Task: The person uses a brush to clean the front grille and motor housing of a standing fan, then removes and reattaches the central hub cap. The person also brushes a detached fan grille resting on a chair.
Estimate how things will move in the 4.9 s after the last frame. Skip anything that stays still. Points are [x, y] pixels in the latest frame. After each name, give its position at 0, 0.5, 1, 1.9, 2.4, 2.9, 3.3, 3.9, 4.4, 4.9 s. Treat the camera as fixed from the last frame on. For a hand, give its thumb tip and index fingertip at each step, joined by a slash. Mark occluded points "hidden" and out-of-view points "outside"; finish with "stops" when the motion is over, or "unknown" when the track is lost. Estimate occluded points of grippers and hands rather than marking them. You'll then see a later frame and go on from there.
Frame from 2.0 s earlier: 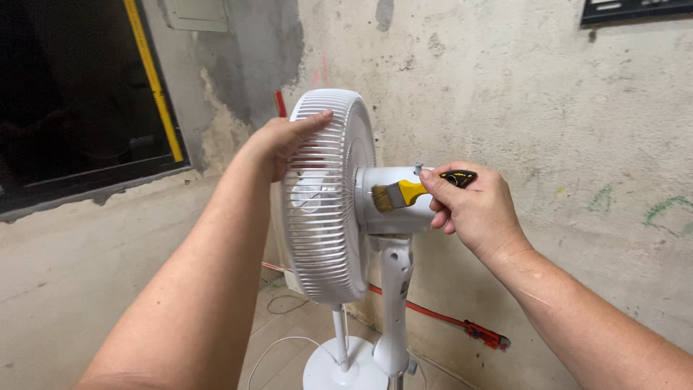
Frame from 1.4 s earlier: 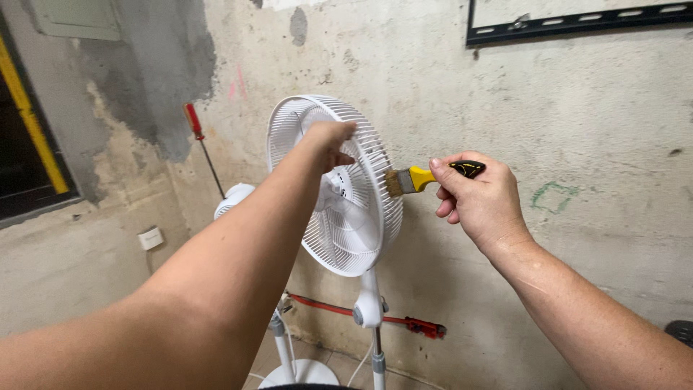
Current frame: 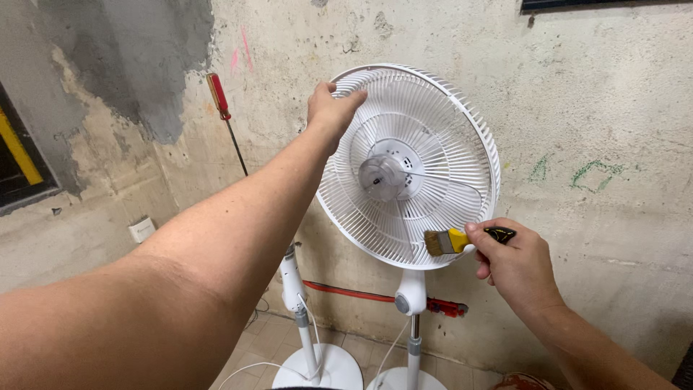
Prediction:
yellow and black paintbrush: [460, 239] [447, 242] [461, 242] [474, 222] [478, 221] [411, 225] [408, 231] [416, 231] [396, 237] [401, 238]
white standing fan with grille and clear blades: [392, 173] [394, 176] [396, 178] [405, 169] [414, 168] stops
left hand: [363, 95]/[333, 89] [369, 94]/[337, 71] [368, 90]/[349, 77] [362, 84]/[359, 65] [371, 87]/[370, 64] [366, 87]/[369, 63] [367, 91]/[368, 66] stops
right hand: [469, 228]/[467, 242] [454, 230]/[453, 241] [467, 230]/[470, 245] [480, 208]/[482, 222] [483, 209]/[484, 223] [414, 229]/[414, 232] [411, 234]/[413, 233] [421, 226]/[420, 225] [398, 238]/[397, 238] [408, 238]/[408, 236]

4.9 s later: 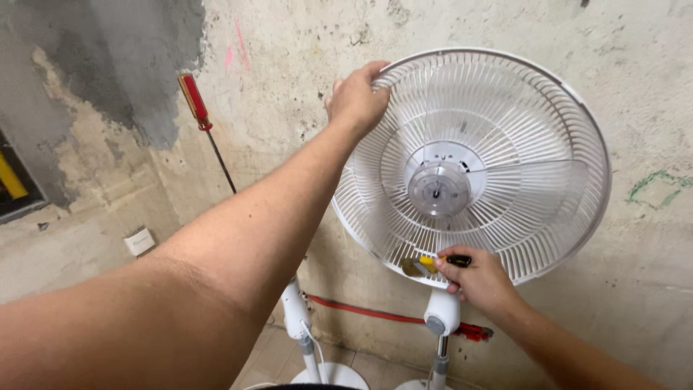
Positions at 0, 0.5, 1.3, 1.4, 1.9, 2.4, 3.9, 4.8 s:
yellow and black paintbrush: [429, 263] [428, 262] [428, 251] [429, 251] [477, 232] [521, 178] [672, 148] [368, 173]
white standing fan with grille and clear blades: [442, 185] [444, 186] [447, 182] [451, 184] [451, 180] [455, 186] [451, 186] [461, 184]
left hand: [385, 91]/[386, 66] [373, 95]/[389, 67] [376, 97]/[391, 71] [379, 93]/[391, 67] [389, 69]/[381, 90] [392, 75]/[379, 100] [384, 83]/[378, 100] [375, 83]/[385, 109]
right hand: [437, 264]/[437, 260] [435, 261]/[436, 260] [432, 250]/[436, 251] [432, 249]/[434, 245] [489, 221]/[493, 226] [538, 184]/[536, 185] outside [375, 180]/[374, 170]

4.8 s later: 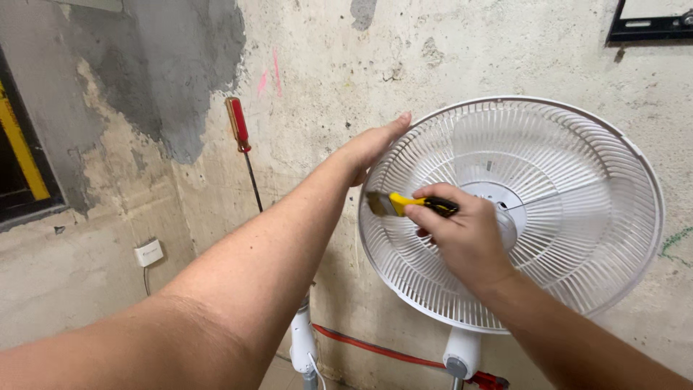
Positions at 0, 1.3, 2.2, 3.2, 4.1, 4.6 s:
yellow and black paintbrush: [403, 204] [409, 268] [479, 329] outside [690, 239] [639, 260]
right hand: [411, 211]/[409, 201] [412, 268]/[413, 266] [481, 331]/[488, 330] outside outside [646, 271]/[647, 274]

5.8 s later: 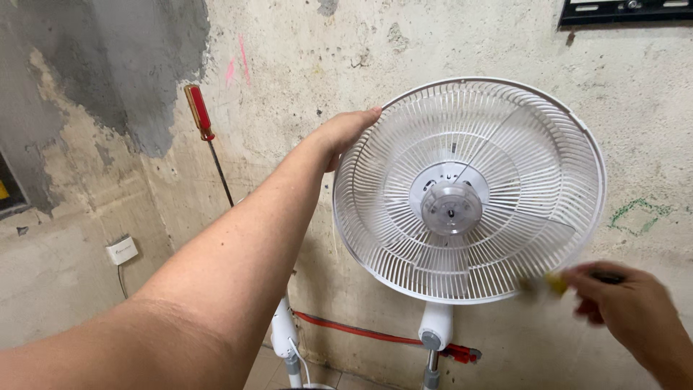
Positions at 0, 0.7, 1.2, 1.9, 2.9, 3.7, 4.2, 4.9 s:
yellow and black paintbrush: [560, 282] [497, 217] [487, 241] [514, 201] [474, 141] [461, 94] [475, 145] [483, 105]
left hand: [377, 110]/[382, 129] [374, 112]/[378, 132] [388, 115]/[380, 123] [390, 124]/[389, 126] [391, 149]/[383, 118] [392, 151]/[388, 119] [388, 155]/[391, 119] [384, 156]/[391, 118]
right hand: [575, 275]/[568, 283] [514, 232]/[513, 222] [498, 255]/[499, 248] [529, 189]/[533, 196] [464, 123]/[471, 130] [464, 65]/[477, 72] [461, 120]/[471, 129] [482, 64]/[495, 75]

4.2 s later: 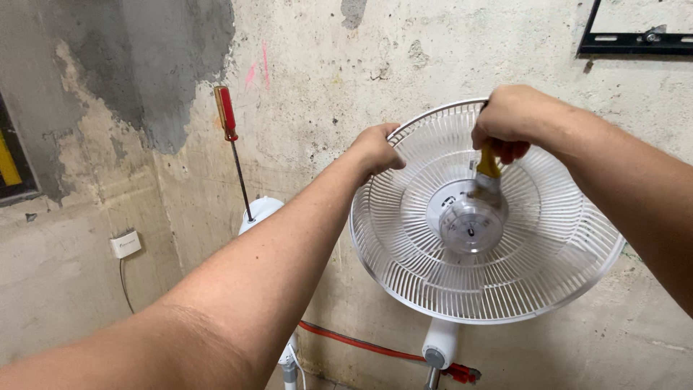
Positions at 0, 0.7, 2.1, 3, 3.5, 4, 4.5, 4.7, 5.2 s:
yellow and black paintbrush: [488, 164] [503, 126] [478, 162] [510, 164] [515, 115] [476, 162] [498, 162] [520, 140] [480, 153]
left hand: [401, 167]/[406, 133] [398, 168]/[406, 131] [401, 169]/[407, 135] [434, 149]/[421, 108] [416, 143]/[423, 109] [406, 140]/[422, 113] [423, 141]/[422, 110] [439, 108]/[425, 107] [430, 96]/[424, 110]
right hand: [476, 138]/[485, 147] [504, 87]/[516, 98] [467, 143]/[478, 153] [503, 142]/[513, 150] [525, 80]/[533, 89] [483, 137]/[483, 146] [490, 140]/[501, 148] [511, 114]/[530, 122] [471, 128]/[485, 137]

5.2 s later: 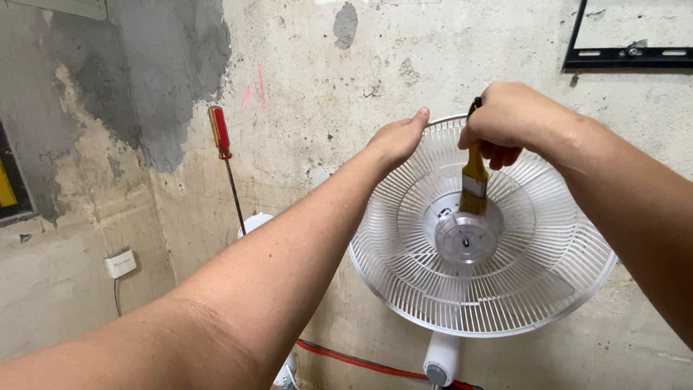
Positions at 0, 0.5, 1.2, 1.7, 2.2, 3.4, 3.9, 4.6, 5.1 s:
yellow and black paintbrush: [474, 165] [495, 161] [525, 158] [556, 216] [485, 263] [477, 224] [415, 243] [365, 244] [333, 233]
left hand: [424, 111]/[419, 124] [434, 132]/[419, 122] [429, 157]/[420, 122] [404, 154]/[417, 122] [396, 149]/[397, 116] [406, 245]/[393, 251] [345, 264]/[332, 256] [306, 231]/[302, 225] [289, 217]/[283, 217]
right hand: [464, 141]/[478, 149] [496, 132]/[499, 141] [507, 148]/[527, 153] [573, 189]/[575, 203] [526, 241]/[508, 254] [529, 205]/[508, 216] [455, 225]/[438, 232] [395, 229]/[385, 236] [345, 225]/[343, 228]

